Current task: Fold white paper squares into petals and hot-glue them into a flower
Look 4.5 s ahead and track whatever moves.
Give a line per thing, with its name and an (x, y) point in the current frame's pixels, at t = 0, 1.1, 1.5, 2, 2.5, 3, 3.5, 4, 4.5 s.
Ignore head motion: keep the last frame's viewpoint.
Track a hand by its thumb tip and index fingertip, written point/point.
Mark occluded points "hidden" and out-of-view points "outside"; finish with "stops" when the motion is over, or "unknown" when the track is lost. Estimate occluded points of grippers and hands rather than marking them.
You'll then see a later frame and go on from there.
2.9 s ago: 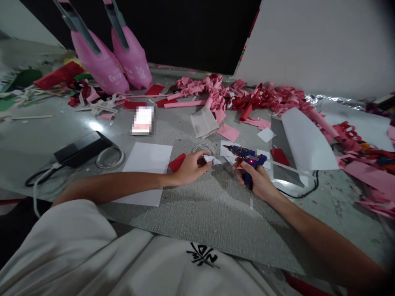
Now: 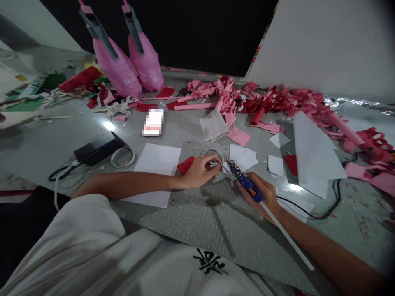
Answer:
blue hot glue gun: (246, 181) (249, 182) (247, 183) (244, 182) (245, 182) (245, 180) (246, 178) (254, 172) (256, 170)
right hand: (239, 185)/(239, 180) (240, 185)/(243, 183) (237, 187)/(243, 187) (237, 185)/(242, 187) (237, 186)/(240, 185) (237, 184)/(240, 180) (240, 183)/(242, 184) (247, 175)/(252, 192) (252, 173)/(243, 177)

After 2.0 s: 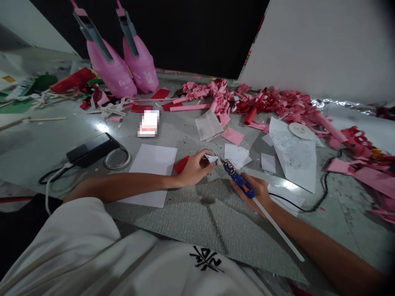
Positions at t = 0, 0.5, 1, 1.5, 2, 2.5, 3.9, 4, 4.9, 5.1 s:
blue hot glue gun: (239, 178) (239, 179) (239, 177) (240, 174) (248, 169) (249, 167) (247, 170) (248, 172) (242, 180) (241, 180)
right hand: (232, 182)/(237, 184) (232, 183)/(235, 182) (232, 181)/(234, 177) (235, 180)/(237, 181) (241, 172)/(247, 188) (245, 169)/(237, 174) (239, 173)/(239, 186) (239, 175)/(240, 187) (235, 183)/(237, 181) (234, 183)/(237, 181)

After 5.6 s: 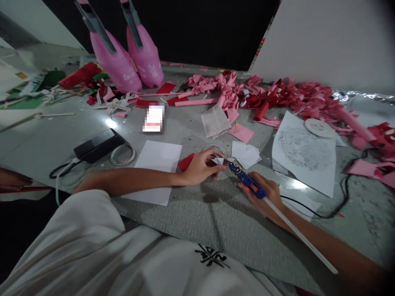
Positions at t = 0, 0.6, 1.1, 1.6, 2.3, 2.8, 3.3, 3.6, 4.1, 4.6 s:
blue hot glue gun: (248, 180) (256, 175) (257, 174) (258, 168) (257, 168) (259, 169) (264, 161) (264, 160) (262, 163) (259, 165)
right hand: (240, 186)/(244, 183) (246, 178)/(247, 184) (251, 177)/(250, 186) (257, 170)/(254, 185) (254, 171)/(255, 186) (265, 169)/(248, 177) (273, 159)/(255, 172) (275, 159)/(258, 174) (270, 159)/(262, 180) (264, 163)/(260, 183)

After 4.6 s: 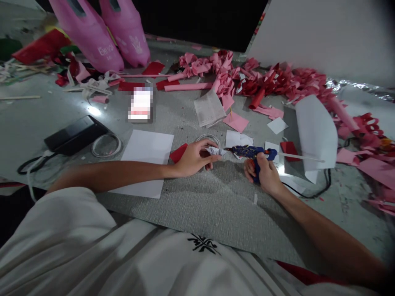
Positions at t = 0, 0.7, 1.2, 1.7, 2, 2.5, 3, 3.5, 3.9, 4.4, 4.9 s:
blue hot glue gun: (253, 153) (250, 156) (249, 156) (249, 157) (249, 158) (249, 160) (251, 156) stops
right hand: (259, 152)/(253, 171) (249, 158)/(249, 174) (249, 159)/(246, 176) (249, 160)/(246, 177) (251, 161)/(243, 172) (251, 165)/(247, 180) (250, 161)/(250, 175) (251, 158)/(250, 173) (252, 158)/(247, 172) (254, 158)/(246, 170) (253, 159)/(242, 169)

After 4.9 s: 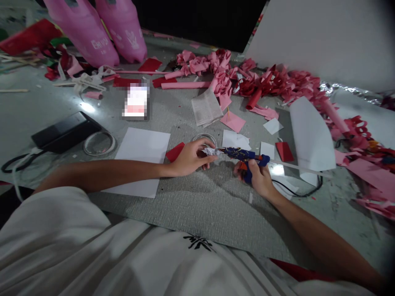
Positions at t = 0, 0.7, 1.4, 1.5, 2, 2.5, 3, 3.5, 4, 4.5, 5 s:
blue hot glue gun: (246, 155) (253, 158) (256, 155) (256, 155) (250, 160) (244, 158) (240, 160) (239, 161) stops
left hand: (219, 158)/(215, 150) (219, 159)/(215, 150) (219, 159)/(215, 150) (219, 158)/(215, 151) (219, 157)/(215, 146) (217, 156)/(216, 151) (217, 157)/(213, 153) (217, 156)/(212, 152) (218, 156)/(213, 152) (218, 156)/(213, 151) (217, 150)/(213, 152)
right hand: (249, 158)/(238, 168) (258, 159)/(245, 176) (261, 155)/(256, 177) (260, 155)/(254, 177) (240, 163)/(238, 162) (238, 164)/(239, 166) (238, 166)/(242, 170) (237, 166)/(241, 170) (237, 169)/(239, 170) stops

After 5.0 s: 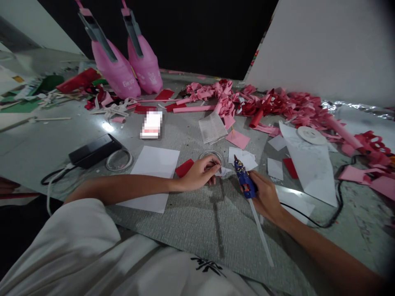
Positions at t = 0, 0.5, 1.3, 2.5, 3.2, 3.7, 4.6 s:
blue hot glue gun: (244, 178) (244, 179) (243, 179) (246, 178) (248, 192) (244, 191) (240, 196)
right hand: (246, 189)/(246, 186) (243, 191)/(245, 187) (244, 190)/(245, 187) (244, 184)/(245, 180) (240, 198)/(241, 189) (239, 196)/(239, 190) (239, 198)/(236, 193)

